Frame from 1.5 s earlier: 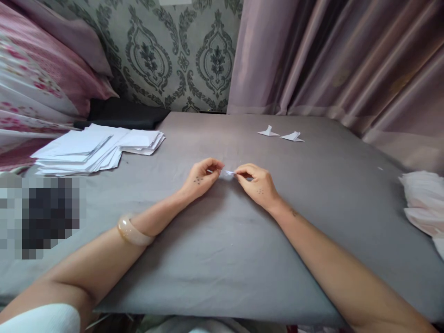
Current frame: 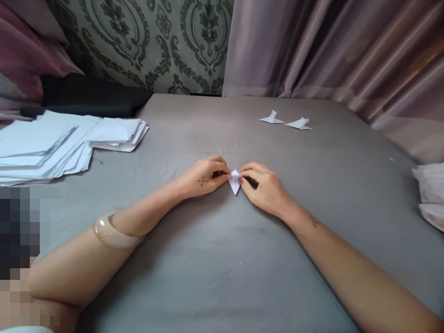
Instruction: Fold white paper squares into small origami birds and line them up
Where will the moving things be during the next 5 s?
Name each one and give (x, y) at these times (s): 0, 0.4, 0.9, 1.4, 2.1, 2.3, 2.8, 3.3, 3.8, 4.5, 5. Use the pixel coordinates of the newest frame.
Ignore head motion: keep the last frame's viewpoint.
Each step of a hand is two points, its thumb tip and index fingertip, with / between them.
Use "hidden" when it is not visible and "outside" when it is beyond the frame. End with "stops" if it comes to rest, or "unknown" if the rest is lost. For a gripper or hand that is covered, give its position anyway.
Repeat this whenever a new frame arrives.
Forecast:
white folded origami paper: (235, 181) (236, 178) (235, 177) (236, 177) (235, 176) (236, 176) (235, 176) (235, 178) (235, 177) (237, 177) (236, 159)
left hand: (234, 176)/(233, 180) (230, 174)/(229, 176) (230, 174)/(227, 177) (228, 173)/(226, 177) (230, 173)/(225, 179) (230, 174)/(226, 179) (229, 173)/(226, 178) (228, 178)/(232, 183) (222, 180)/(227, 186) (246, 196)/(233, 182) (229, 157)/(233, 161)
right hand: (243, 178)/(236, 181) (242, 173)/(241, 178) (241, 174)/(243, 177) (240, 173)/(242, 179) (241, 171)/(243, 178) (241, 171)/(243, 178) (240, 172)/(244, 179) (242, 174)/(236, 177) (248, 180)/(235, 180) (257, 173)/(244, 172) (248, 163)/(248, 161)

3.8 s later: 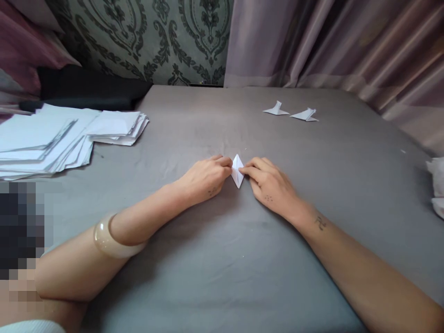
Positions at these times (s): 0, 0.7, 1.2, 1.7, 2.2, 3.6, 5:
white folded origami paper: (237, 171) (240, 170) (239, 151) (244, 169) (240, 176) stops
left hand: (225, 174)/(230, 180) (249, 190)/(236, 175) (232, 149)/(236, 154) (244, 164)/(239, 163) (230, 175)/(237, 174) (232, 170)/(231, 175) (230, 185)/(233, 185)
right hand: (251, 174)/(238, 174) (260, 166)/(247, 165) (251, 156)/(252, 154) (246, 166)/(241, 167) (254, 176)/(242, 173) (246, 171)/(244, 176) (257, 179)/(247, 177)

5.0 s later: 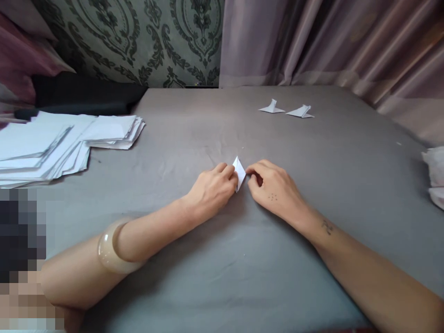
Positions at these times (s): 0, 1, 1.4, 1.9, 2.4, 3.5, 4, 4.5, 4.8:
white folded origami paper: (239, 173) (237, 176) (237, 175) (238, 175) (236, 175) (237, 175) (246, 157) (245, 153) (247, 159)
left hand: (229, 184)/(231, 185) (232, 171)/(231, 176) (230, 171)/(227, 173) (225, 180)/(231, 183) (220, 171)/(227, 178) (235, 170)/(229, 173) (241, 164)/(237, 159) (238, 160)/(230, 139) (243, 164)/(240, 150)
right hand: (255, 178)/(245, 176) (246, 172)/(245, 178) (244, 172)/(247, 175) (251, 180)/(240, 178) (260, 184)/(245, 183) (245, 173)/(244, 173) (257, 160)/(259, 157) (252, 164)/(255, 164) (251, 161)/(251, 164)

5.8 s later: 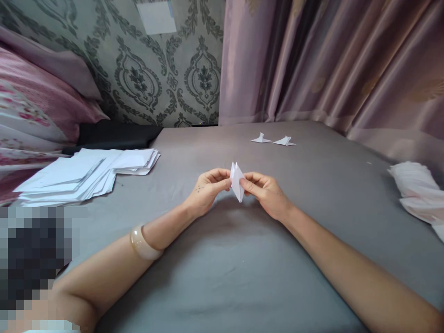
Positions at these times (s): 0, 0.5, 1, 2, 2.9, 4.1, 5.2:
white folded origami paper: (237, 182) (236, 182) (236, 183) (236, 192) (235, 186) (234, 195) (234, 193)
left hand: (236, 181)/(234, 178) (237, 181)/(233, 181) (237, 180)/(237, 180) (244, 186)/(242, 191) (237, 181)/(240, 184) (223, 196)/(232, 193) (229, 190)/(226, 194)
right hand: (240, 181)/(235, 182) (240, 182)/(234, 182) (237, 184)/(235, 182) (240, 180)/(241, 183) (239, 181)/(237, 185) (245, 198)/(236, 193) (238, 190)/(239, 194)

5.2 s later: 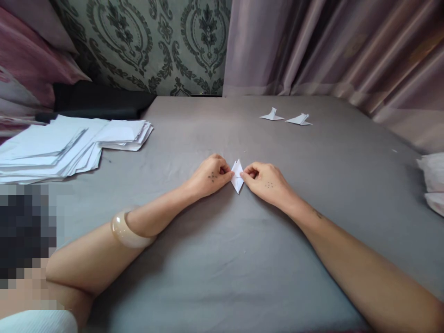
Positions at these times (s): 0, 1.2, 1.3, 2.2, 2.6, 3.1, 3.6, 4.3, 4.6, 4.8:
white folded origami paper: (237, 177) (239, 176) (239, 175) (234, 164) (245, 178) (242, 183) (243, 182) (243, 176) stops
left hand: (232, 173)/(229, 178) (248, 193)/(238, 185) (246, 190)/(237, 184) (231, 153)/(230, 163) (243, 168)/(238, 176) (236, 177)/(235, 181) (234, 189)/(242, 185) (238, 179)/(235, 183) stops
right hand: (242, 174)/(243, 178) (259, 177)/(246, 180) (258, 178)/(245, 181) (254, 161)/(253, 158) (248, 168)/(250, 165) (245, 175)/(246, 170) (258, 189)/(248, 185) (248, 178)/(253, 185) stops

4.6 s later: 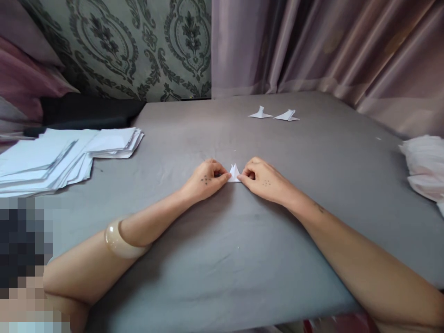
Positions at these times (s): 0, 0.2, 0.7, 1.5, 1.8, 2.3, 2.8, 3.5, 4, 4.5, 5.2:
left hand: (230, 174)/(227, 181) (231, 176)/(228, 181) (229, 178)/(226, 179) (229, 179)/(228, 174) (228, 174)/(225, 170) (220, 172)/(226, 168) (227, 170)/(224, 175) (226, 173)/(222, 177) (229, 174)/(227, 168) (232, 170)/(223, 177) (232, 169)/(233, 168)
right hand: (239, 176)/(246, 183) (239, 176)/(247, 183) (241, 176)/(246, 182) (238, 180)/(241, 177) (236, 177)/(238, 174) (236, 173)/(238, 171) (232, 170)/(234, 174) (239, 174)/(234, 176) (245, 171)/(239, 166) (241, 172)/(236, 171) (231, 163)/(232, 169)

